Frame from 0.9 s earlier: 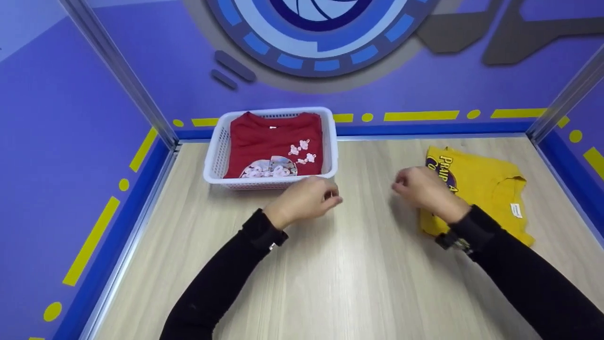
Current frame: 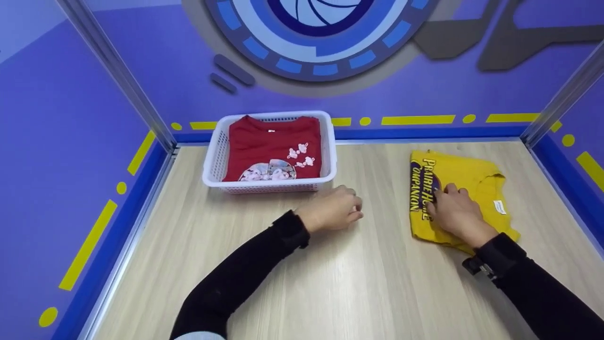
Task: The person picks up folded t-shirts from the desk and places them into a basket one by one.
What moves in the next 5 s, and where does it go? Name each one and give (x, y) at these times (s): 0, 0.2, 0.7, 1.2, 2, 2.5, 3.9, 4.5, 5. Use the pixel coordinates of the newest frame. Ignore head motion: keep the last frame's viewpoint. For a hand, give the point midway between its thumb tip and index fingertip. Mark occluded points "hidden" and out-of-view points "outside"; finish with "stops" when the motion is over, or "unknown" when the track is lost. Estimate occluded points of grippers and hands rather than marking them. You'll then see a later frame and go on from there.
yellow folded t-shirt: (460, 198) (443, 198) (428, 200) (425, 199) (383, 192) (383, 194) (378, 225) (372, 235) (371, 235)
left hand: (363, 218) (380, 206) (393, 187) (383, 191) (363, 214) (357, 199) (351, 223) (340, 229) (320, 205)
right hand: (435, 204) (423, 204) (408, 212) (417, 217) (395, 201) (408, 190) (402, 223) (402, 228) (406, 200)

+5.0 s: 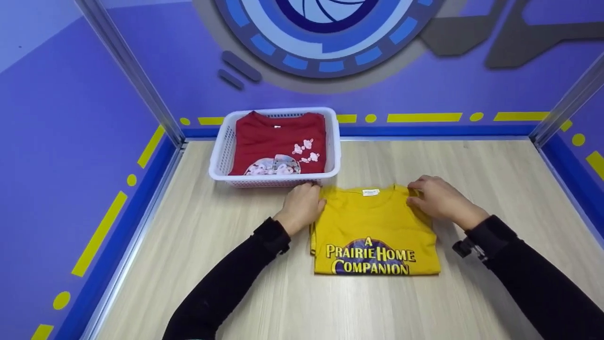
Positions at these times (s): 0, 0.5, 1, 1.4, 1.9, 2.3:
yellow folded t-shirt: (373, 230) (373, 231) (375, 227) (370, 208) (349, 175) (308, 164)
left hand: (324, 200) (325, 202) (327, 196) (319, 181) (291, 158) (253, 142)
right hand: (410, 197) (408, 198) (412, 193) (421, 179) (410, 151) (364, 139)

